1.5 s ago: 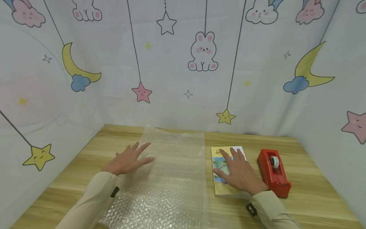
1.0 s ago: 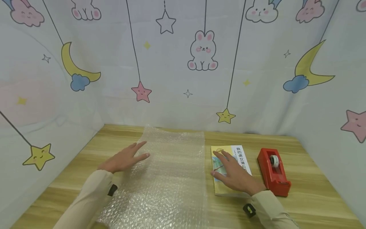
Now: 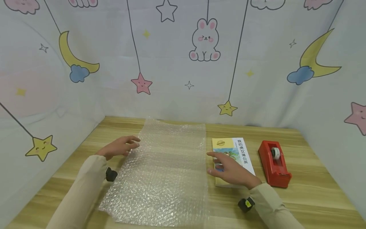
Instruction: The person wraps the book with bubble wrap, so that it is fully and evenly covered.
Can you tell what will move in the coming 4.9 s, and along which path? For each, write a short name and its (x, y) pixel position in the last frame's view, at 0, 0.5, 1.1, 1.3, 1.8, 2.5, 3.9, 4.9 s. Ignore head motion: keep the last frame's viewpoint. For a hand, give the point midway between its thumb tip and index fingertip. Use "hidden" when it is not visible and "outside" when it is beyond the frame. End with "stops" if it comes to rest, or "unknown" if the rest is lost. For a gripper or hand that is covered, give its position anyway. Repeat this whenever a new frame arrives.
clear bubble wrap sheet: (165, 169) (165, 169) (165, 167) (165, 167) (163, 166) (161, 165) (158, 164) (156, 163)
left hand: (138, 143) (138, 145) (135, 148) (134, 148) (131, 149) (127, 150) (124, 155) (120, 157)
right hand: (204, 160) (200, 167) (199, 169) (199, 168) (197, 164) (195, 166) (198, 160) (200, 158)

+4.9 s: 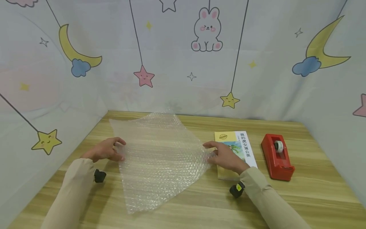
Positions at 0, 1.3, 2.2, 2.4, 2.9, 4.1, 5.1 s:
left hand: (124, 151) (164, 131) (187, 126) (191, 125) (203, 124) (214, 128) (221, 137)
right hand: (202, 151) (215, 148) (229, 153) (231, 153) (235, 155) (240, 163) (241, 161)

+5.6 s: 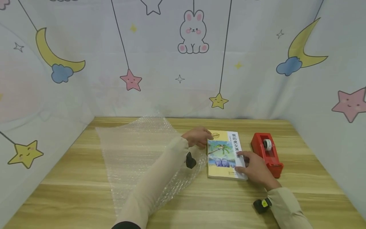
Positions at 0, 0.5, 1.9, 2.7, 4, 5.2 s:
yellow and white paperback book: (226, 154) (227, 150) (210, 134) (185, 134) (153, 141) (147, 146)
left hand: (210, 139) (212, 137) (194, 122) (169, 125) (141, 132) (134, 138)
right hand: (232, 160) (234, 156) (217, 136) (192, 134) (162, 145) (157, 153)

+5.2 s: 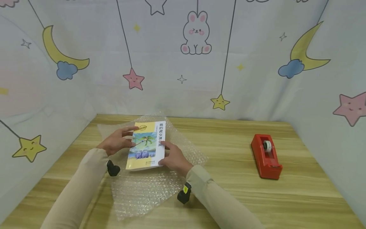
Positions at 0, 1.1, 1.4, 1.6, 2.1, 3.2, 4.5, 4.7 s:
left hand: (135, 136) (134, 138) (134, 141) (134, 142) stops
right hand: (157, 152) (154, 157) (154, 158) (153, 159) (154, 159) (153, 159) (136, 198) (135, 202)

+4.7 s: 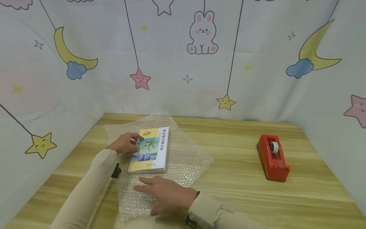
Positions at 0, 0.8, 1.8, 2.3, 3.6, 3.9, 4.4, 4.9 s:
clear bubble wrap sheet: (154, 160) (154, 160) (154, 157) (155, 151) (154, 147) stops
left hand: (140, 144) (140, 144) (141, 146) (141, 148) (138, 141) (140, 147) (139, 152) (140, 152)
right hand: (141, 200) (145, 201) (149, 190) (151, 169) (161, 145) (162, 145) (161, 145) (155, 157)

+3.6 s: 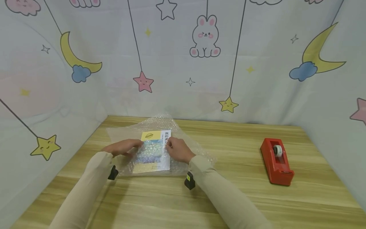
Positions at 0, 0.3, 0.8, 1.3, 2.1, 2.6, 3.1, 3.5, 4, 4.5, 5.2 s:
left hand: (141, 143) (143, 150) (142, 154) (143, 155) (142, 152) (143, 141) (147, 122) (148, 121) (148, 122) (148, 120) (149, 118)
right hand: (164, 147) (164, 147) (163, 147) (157, 160) (157, 162) stops

